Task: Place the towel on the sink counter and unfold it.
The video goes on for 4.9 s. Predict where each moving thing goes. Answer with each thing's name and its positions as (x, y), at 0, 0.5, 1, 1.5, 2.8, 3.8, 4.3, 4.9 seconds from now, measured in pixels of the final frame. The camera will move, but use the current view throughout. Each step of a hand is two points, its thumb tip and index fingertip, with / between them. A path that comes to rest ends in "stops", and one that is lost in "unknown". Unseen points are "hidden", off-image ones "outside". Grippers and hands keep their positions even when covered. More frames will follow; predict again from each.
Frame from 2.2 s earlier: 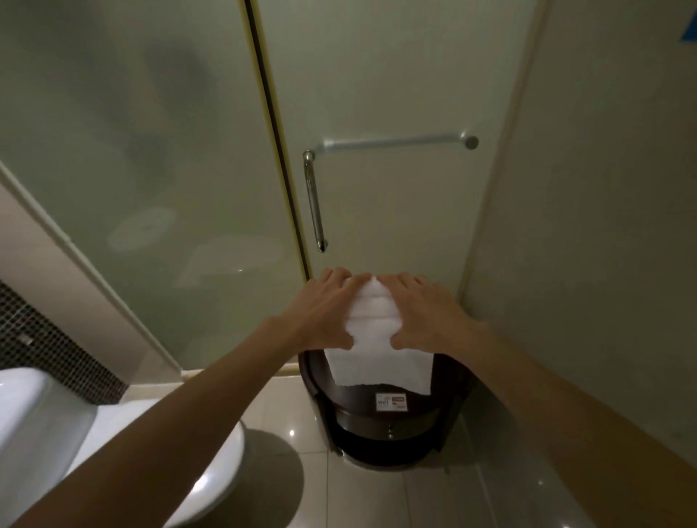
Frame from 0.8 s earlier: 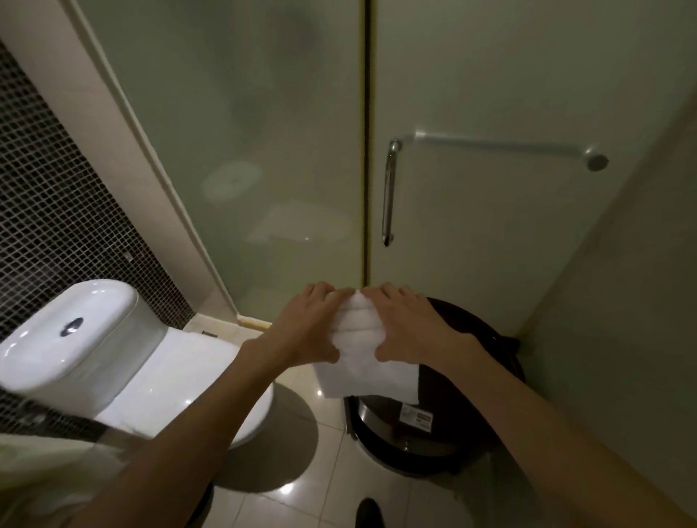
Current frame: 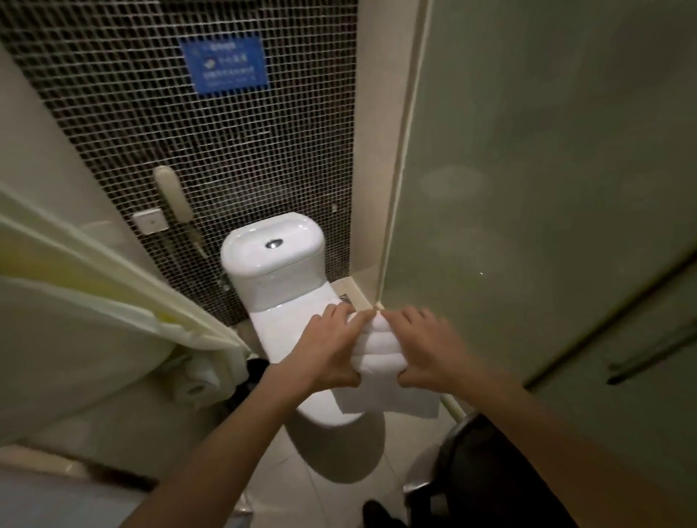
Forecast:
stack of folded white towels: (381, 368) (293, 398) outside outside hidden hidden hidden hidden
white hand towel: (378, 323) (265, 367) outside outside hidden hidden hidden hidden
left hand: (361, 378)/(372, 310) (278, 426)/(257, 357) outside outside unknown
right hand: (396, 375)/(379, 313) (306, 400)/(263, 357) outside outside unknown

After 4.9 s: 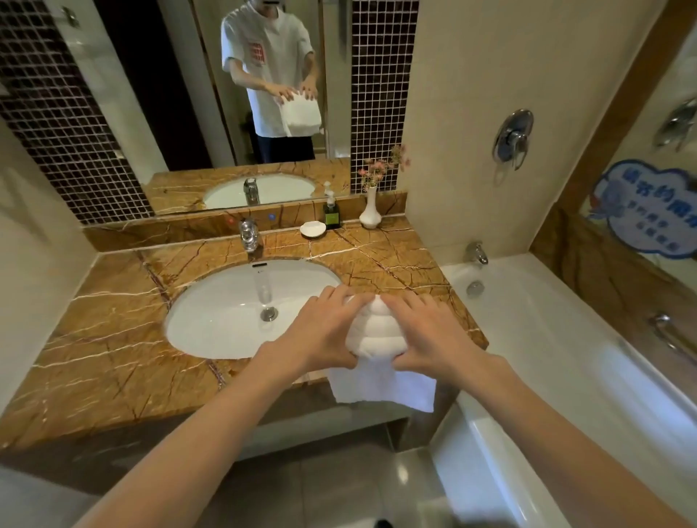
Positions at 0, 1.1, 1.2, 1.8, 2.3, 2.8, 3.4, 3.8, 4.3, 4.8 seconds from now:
stack of folded white towels: (378, 355) (392, 226) (390, 219) (382, 240) (389, 259) (389, 259) (389, 259) (389, 259) hidden hidden
white hand towel: (377, 307) (387, 215) (387, 207) (381, 239) (384, 256) (384, 256) (382, 269) (380, 246) (391, 266) (390, 286)
left hand: (358, 358)/(371, 291) (375, 247)/(383, 207) (376, 239)/(383, 200) (373, 284)/(376, 246) (381, 296)/(379, 263) (387, 295)/(380, 268) (366, 249)/(366, 246) (365, 252)/(366, 246) (372, 298)/(376, 289) (372, 340)/(382, 323)
right hand: (389, 360)/(380, 296) (398, 243)/(387, 206) (397, 235)/(387, 198) (400, 286)/(393, 247) (395, 290)/(387, 262) (388, 286)/(387, 263) (387, 251)/(385, 241) (396, 252)/(394, 243) (407, 297)/(403, 287) (416, 331)/(407, 317)

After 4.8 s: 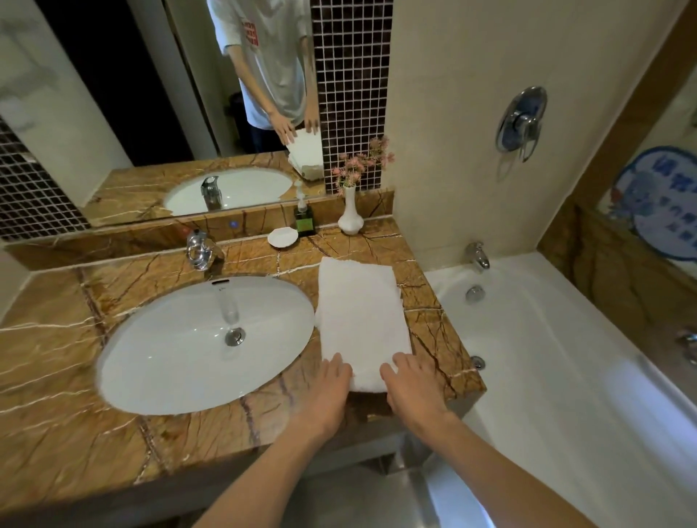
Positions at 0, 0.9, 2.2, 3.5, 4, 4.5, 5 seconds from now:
white hand towel: (363, 324) (364, 327) (365, 302) (370, 313) (374, 313) (374, 317) (371, 308)
left hand: (339, 396)/(351, 373) (339, 297)/(329, 285) (345, 241)/(351, 244) (332, 246)/(329, 237) (339, 247)/(334, 243) (348, 254)/(341, 250) (354, 250)/(356, 241)
right hand: (392, 388)/(382, 367) (380, 306)/(379, 288) (373, 253)/(370, 246) (398, 246)/(395, 237) (407, 247)/(404, 247) (399, 256)/(398, 259) (372, 252)/(365, 259)

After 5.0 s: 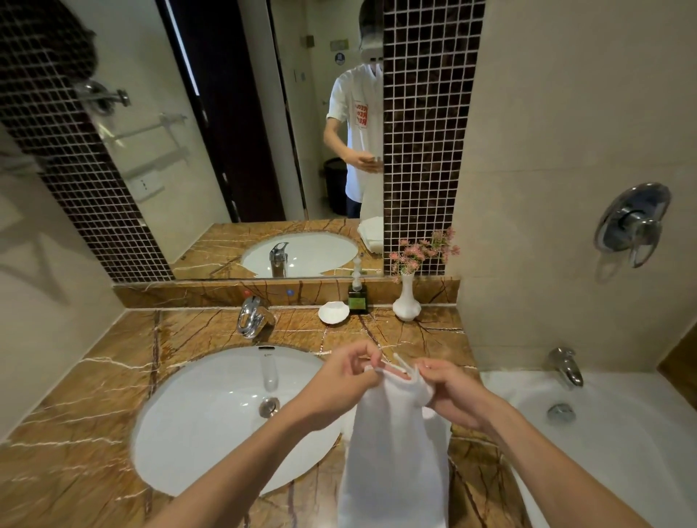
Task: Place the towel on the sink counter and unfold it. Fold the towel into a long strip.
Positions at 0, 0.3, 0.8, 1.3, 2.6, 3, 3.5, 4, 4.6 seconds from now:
white hand towel: (393, 452) (394, 445) (408, 454) (412, 457) (248, 497) (86, 526) (13, 525) (43, 497) (88, 489)
left hand: (382, 375)/(382, 371) (362, 365)/(374, 359) (373, 360)/(378, 360) (386, 378)/(382, 373) (116, 427)/(117, 423) outside outside outside outside
right hand: (411, 368)/(402, 374) (428, 353)/(417, 358) (446, 355)/(445, 354) (450, 362)/(454, 363) (232, 358)/(230, 365) (42, 415)/(51, 419) outside/(4, 446) (19, 433)/(25, 438) (46, 446)/(37, 446)

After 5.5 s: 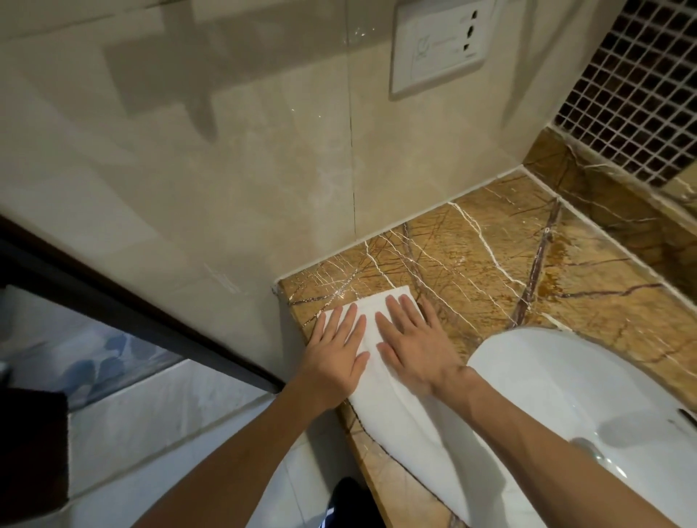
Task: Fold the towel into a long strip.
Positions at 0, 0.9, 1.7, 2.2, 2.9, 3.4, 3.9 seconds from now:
white hand towel: (419, 425) (415, 389) (430, 418) (440, 474) (426, 483) (411, 494) outside
left hand: (364, 350)/(360, 318) (421, 497)/(420, 437) outside/(446, 490) outside outside outside outside
right hand: (380, 342)/(378, 310) (518, 513)/(509, 468) outside outside outside outside outside

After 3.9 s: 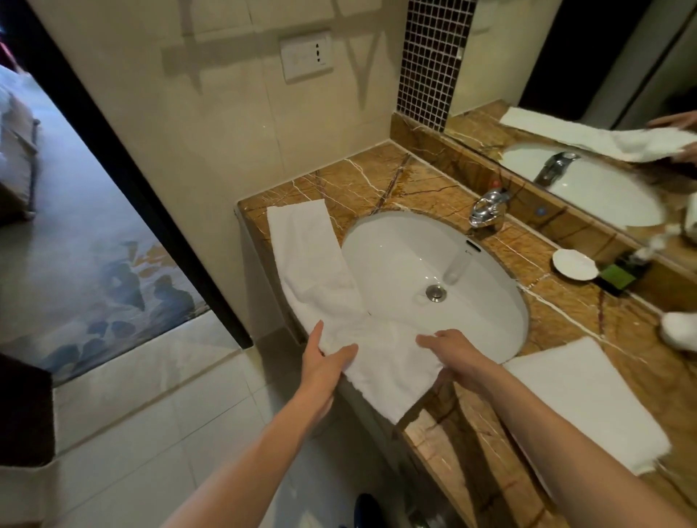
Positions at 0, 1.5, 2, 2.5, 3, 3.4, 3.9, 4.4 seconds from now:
white hand towel: (343, 316) (351, 331) stops
left hand: (358, 347)/(325, 323) (408, 412)/(398, 374) (377, 363)/(365, 333) (327, 312)/(317, 287) (311, 258)/(301, 236) (302, 237)/(293, 220) (301, 232)/(293, 216) (317, 250)/(314, 233)
right hand: (414, 340)/(425, 348) (425, 408)/(417, 371) (391, 373)/(381, 343) (340, 318)/(332, 294) (316, 264)/(318, 247) (305, 244)/(308, 226) (305, 237)/(310, 220) (318, 261)/(323, 243)

